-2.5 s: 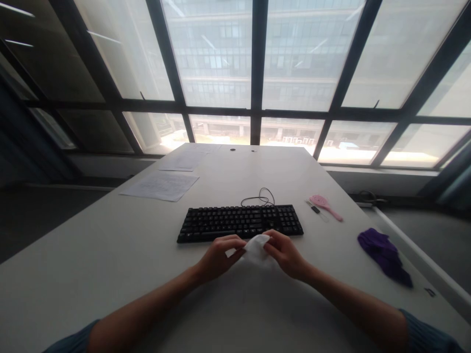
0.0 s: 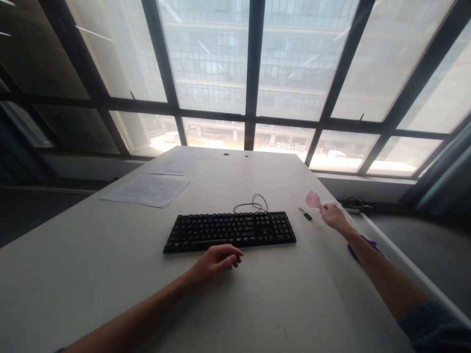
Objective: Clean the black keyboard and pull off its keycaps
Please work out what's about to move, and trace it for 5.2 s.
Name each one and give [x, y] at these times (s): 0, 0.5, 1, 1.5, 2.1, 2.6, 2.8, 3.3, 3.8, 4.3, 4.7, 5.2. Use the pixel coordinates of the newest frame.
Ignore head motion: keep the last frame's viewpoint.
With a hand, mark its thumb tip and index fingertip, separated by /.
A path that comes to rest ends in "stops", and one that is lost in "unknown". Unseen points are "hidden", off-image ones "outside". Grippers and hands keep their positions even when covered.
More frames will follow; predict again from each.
pink spiral brush: [316, 202] [249, 192] [190, 218] [186, 233] [191, 229] [193, 227] [195, 224] [194, 226] [187, 231] [186, 234] stops
left hand: [238, 257]/[243, 257] [170, 215]/[174, 209] [176, 223]/[180, 223] [181, 228]/[185, 224] stops
right hand: [321, 209]/[321, 213] [259, 204]/[256, 204] [203, 220]/[199, 219] [202, 234]/[192, 229] [204, 233]/[197, 228] [207, 231]/[199, 227] [207, 231]/[201, 229] [205, 232]/[198, 229] [200, 238]/[191, 233] [200, 239]/[191, 234] stops

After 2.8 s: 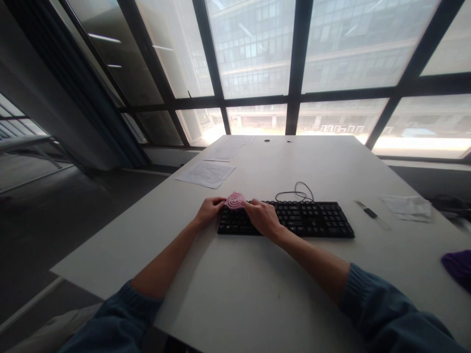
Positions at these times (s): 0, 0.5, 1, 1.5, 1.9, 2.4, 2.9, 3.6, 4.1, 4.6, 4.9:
pink spiral brush: [238, 201] [238, 202] [232, 206] [232, 208] [231, 208] [230, 209] [230, 209] [230, 210] [227, 220] stops
right hand: [248, 208]/[243, 206] [246, 209]/[241, 206] [243, 213]/[235, 208] [242, 214]/[235, 209] [242, 215]/[234, 210] [242, 217]/[234, 212] [243, 217]/[233, 212] [243, 218]/[233, 212] [242, 225]/[232, 222] [241, 222]/[231, 220] [240, 219]/[232, 216]

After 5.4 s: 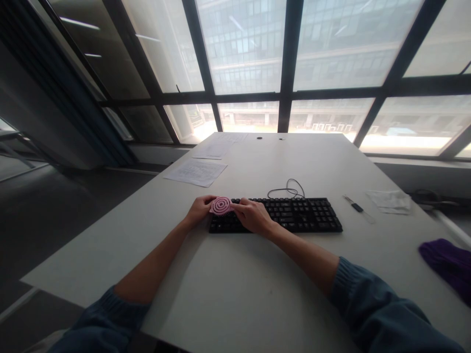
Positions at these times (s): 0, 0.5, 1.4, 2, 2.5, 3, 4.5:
pink spiral brush: [224, 205] [219, 216] [229, 202] [220, 210] [228, 201] [224, 205] [223, 208]
right hand: [235, 210]/[228, 207] [233, 222]/[223, 217] [237, 209]/[233, 206] [234, 217]/[227, 213] [238, 209]/[234, 207] [235, 210]/[232, 207] [237, 218]/[232, 213]

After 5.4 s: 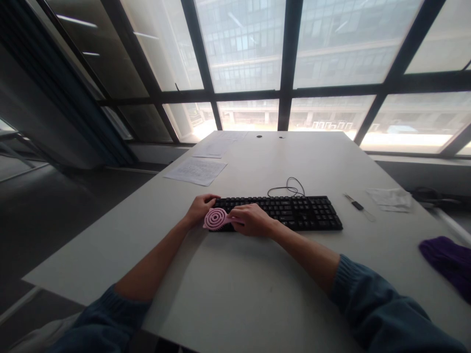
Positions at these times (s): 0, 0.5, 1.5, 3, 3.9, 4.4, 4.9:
pink spiral brush: [219, 219] [218, 220] [224, 207] [220, 215] [228, 201] [220, 216] [225, 205]
right hand: [233, 223]/[229, 221] [230, 224]/[227, 222] [234, 210]/[233, 209] [231, 217]/[230, 215] [237, 206]/[237, 206] [230, 219]/[229, 217] [235, 209]/[234, 208]

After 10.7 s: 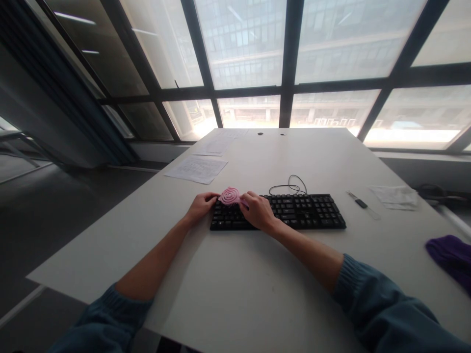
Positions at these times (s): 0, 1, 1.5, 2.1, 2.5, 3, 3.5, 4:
pink spiral brush: [233, 197] [229, 202] [230, 203] [228, 205] [226, 206] [227, 210] [226, 212] [227, 214]

